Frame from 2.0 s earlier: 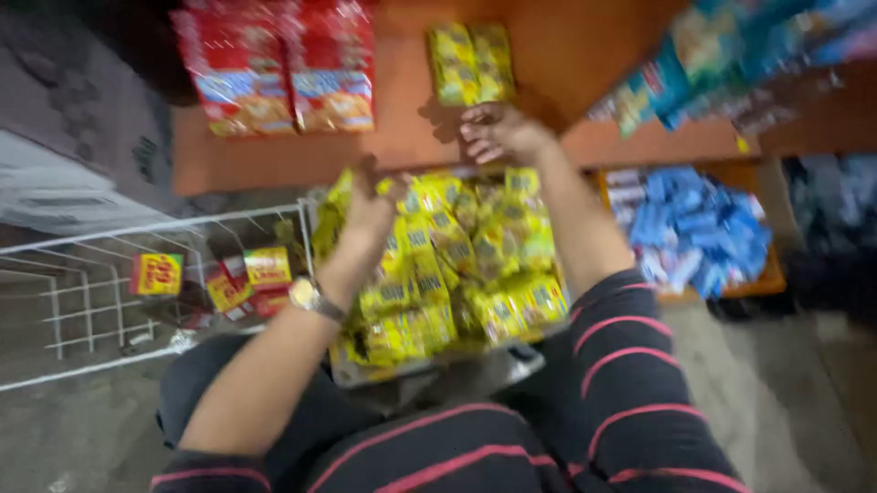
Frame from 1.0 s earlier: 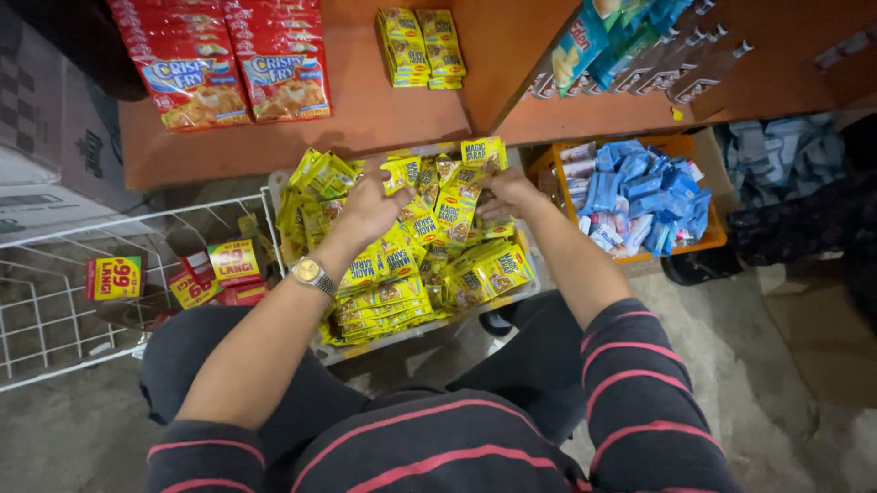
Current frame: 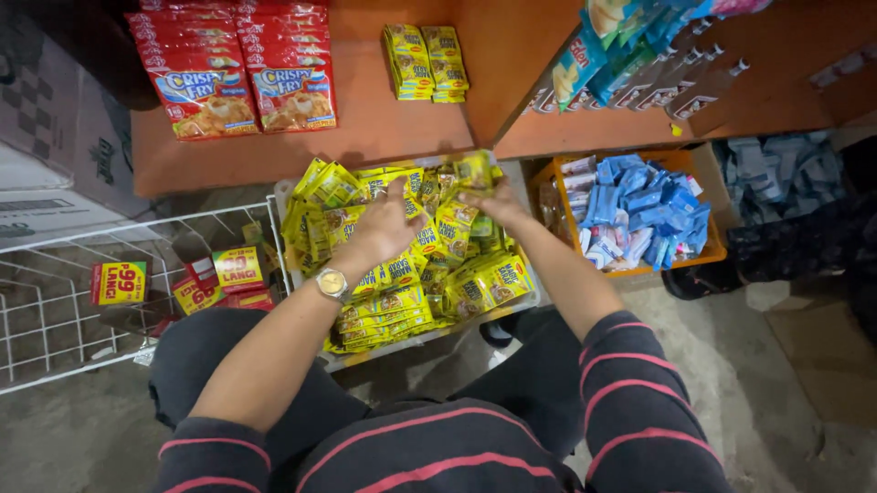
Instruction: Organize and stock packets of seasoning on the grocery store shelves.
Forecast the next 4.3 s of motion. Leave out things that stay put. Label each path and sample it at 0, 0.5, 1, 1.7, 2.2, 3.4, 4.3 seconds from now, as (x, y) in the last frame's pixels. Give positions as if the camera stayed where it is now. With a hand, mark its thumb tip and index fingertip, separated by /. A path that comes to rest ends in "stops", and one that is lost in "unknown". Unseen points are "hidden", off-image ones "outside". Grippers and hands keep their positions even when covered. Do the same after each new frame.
strip of yellow Magic Sarap sachets: (456, 219) (472, 205) (486, 207) (514, 140) (466, 112) (433, 202) (442, 151)
left hand: (424, 219)/(396, 176) (449, 234)/(425, 202) (435, 304)/(444, 274) (455, 241)/(453, 215) (363, 132)/(384, 128) (411, 226)/(411, 223) (444, 173)/(450, 148)
right hand: (462, 198)/(489, 180) (491, 168)/(489, 164) (512, 155)/(507, 155) (558, 85)/(544, 74) (529, 92)/(503, 87) (442, 145)/(431, 139) (533, 59)/(474, 66)

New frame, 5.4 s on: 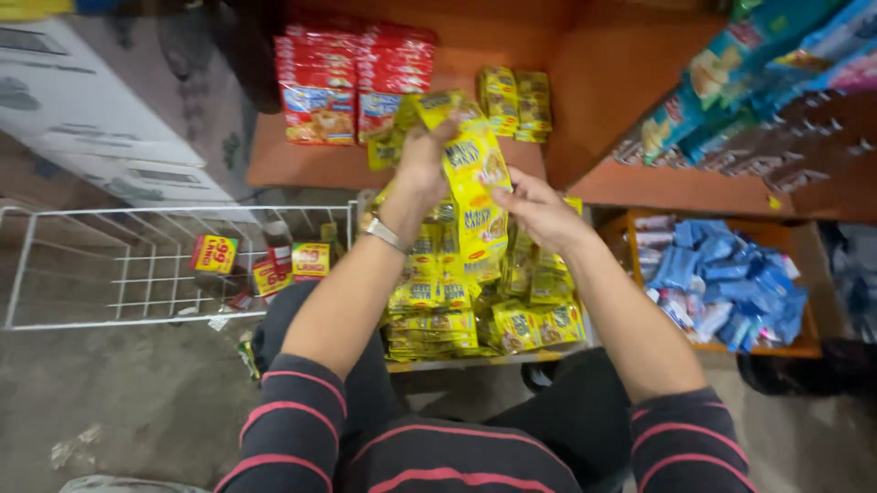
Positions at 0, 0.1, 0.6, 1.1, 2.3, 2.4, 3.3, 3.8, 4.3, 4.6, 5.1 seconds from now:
strip of yellow Magic Sarap sachets: (470, 175) (472, 155) (530, 159) (535, 159) (539, 157) (548, 147) (519, 135) (505, 139) (472, 137) (458, 140) (464, 159)
left hand: (456, 115)/(459, 111) (482, 130)/(481, 113) (505, 154)/(483, 151) (528, 180)/(494, 103) (501, 142)/(479, 135) (498, 144)/(472, 157) (467, 139)/(443, 107) (475, 152)/(426, 94) (428, 116)/(428, 97) (418, 107)/(419, 90) (417, 106)/(437, 97)
right hand: (494, 190)/(477, 172) (505, 175)/(492, 162) (570, 132)/(556, 121) (571, 138)/(553, 124) (574, 135)/(581, 118) (586, 131)/(596, 109) (528, 182)/(537, 132) (487, 204)/(521, 142) (489, 219)/(524, 138) (506, 239)/(497, 158) (495, 223)/(486, 205)

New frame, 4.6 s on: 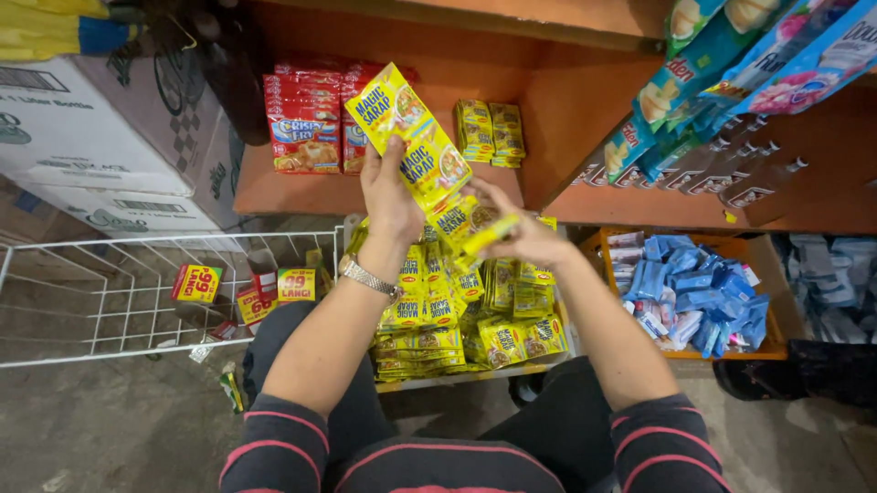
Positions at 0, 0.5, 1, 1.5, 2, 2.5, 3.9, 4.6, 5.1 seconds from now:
strip of yellow Magic Sarap sachets: (432, 167) (438, 184) (511, 210) (461, 194) (491, 196) (460, 196) (492, 184) (477, 199) (475, 204)
left hand: (393, 138)/(393, 122) (392, 137)/(411, 129) (480, 203)/(494, 202) (436, 146)/(444, 144) (484, 181)/(463, 153) (439, 147)/(440, 137) (496, 211)/(484, 174) (476, 208)/(451, 159) (457, 180)/(466, 168)
right hand: (481, 258)/(469, 183) (472, 244)/(462, 227) (574, 158)/(559, 141) (489, 206)/(480, 173) (517, 183)/(516, 155) (529, 189)/(510, 168) (513, 183)/(498, 172) (488, 209)/(483, 177) (507, 202)/(496, 169)

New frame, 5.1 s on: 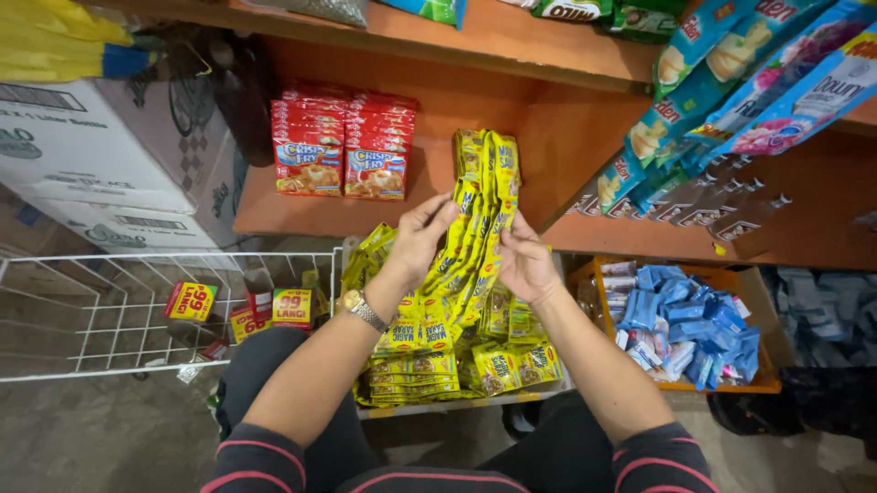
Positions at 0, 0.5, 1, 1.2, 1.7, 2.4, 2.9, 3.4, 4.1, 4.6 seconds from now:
strip of yellow Magic Sarap sachets: (473, 233) (468, 234) (446, 236) (448, 236) (444, 233) (470, 222) (423, 184) (439, 196) (488, 231) (453, 229)
left hand: (455, 209)/(465, 197) (466, 210)/(466, 189) (418, 176)/(424, 164) (423, 185)/(438, 178) (406, 177)/(447, 180) (471, 208)/(469, 192) (431, 184)/(421, 171) (445, 194)/(431, 174) (452, 269)/(427, 249) (428, 299)/(411, 256)
right hand: (504, 232)/(494, 199) (498, 235)/(479, 211) (467, 262)/(454, 223) (467, 252)/(458, 226) (464, 243)/(460, 219) (490, 219)/(498, 200) (446, 262)/(477, 219) (474, 240)/(479, 202) (490, 246)/(499, 221) (454, 219)/(463, 195)

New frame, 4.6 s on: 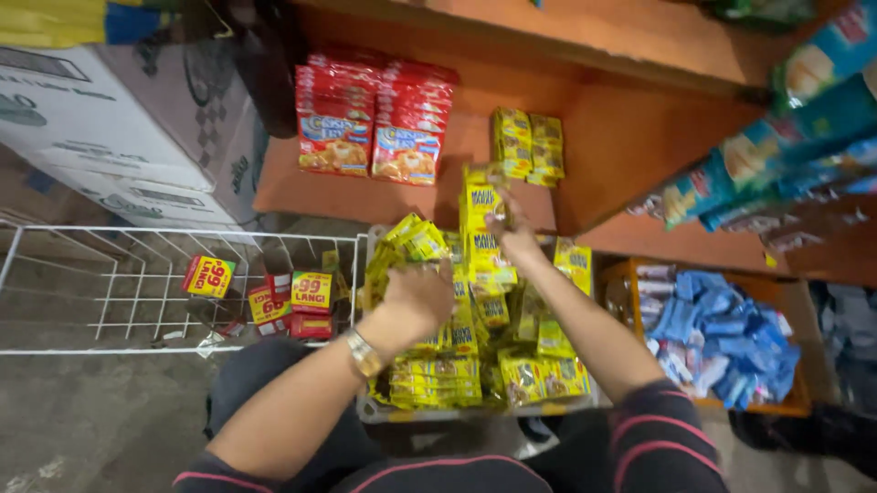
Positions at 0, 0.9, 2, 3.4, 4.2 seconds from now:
strip of yellow Magic Sarap sachets: (484, 226) (461, 155) (472, 149) (519, 236) (546, 218)
left hand: (454, 308)/(438, 258) (436, 313)/(439, 280) (440, 310)/(442, 276) (525, 238)/(524, 209) (413, 163)/(411, 123)
right hand: (486, 217)/(497, 189) (441, 197)/(466, 159) (453, 173)/(474, 172) (522, 279)/(540, 213) (610, 240)/(586, 208)

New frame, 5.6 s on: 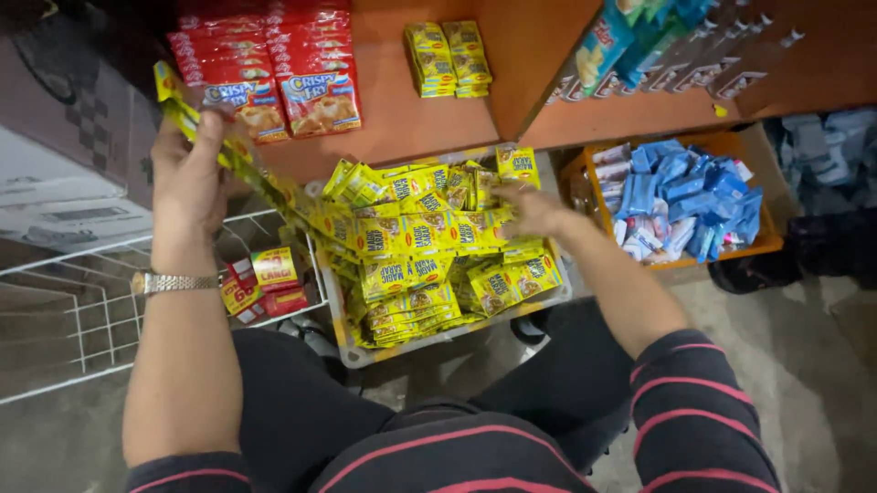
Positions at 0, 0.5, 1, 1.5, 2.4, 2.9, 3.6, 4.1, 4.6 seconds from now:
strip of yellow Magic Sarap sachets: (336, 226) (313, 170) (402, 90) (450, 170) (432, 162) (439, 155) (424, 159) (416, 152) (361, 168)
left hand: (211, 114)/(209, 99) (159, 91)/(192, 61) (231, 92)/(256, 68) (411, 127)/(433, 122) (426, 111)/(429, 106) (416, 186)/(447, 119) (395, 129)/(420, 111) (436, 151)/(376, 72) (278, 98)/(310, 89)
right hand: (500, 234)/(493, 192) (382, 275)/(377, 184) (448, 124)/(440, 109) (503, 116)/(462, 119) (439, 168)/(445, 130) (471, 156)/(457, 137) (439, 148)/(436, 114) (442, 135)/(444, 109) (436, 233)/(415, 209)

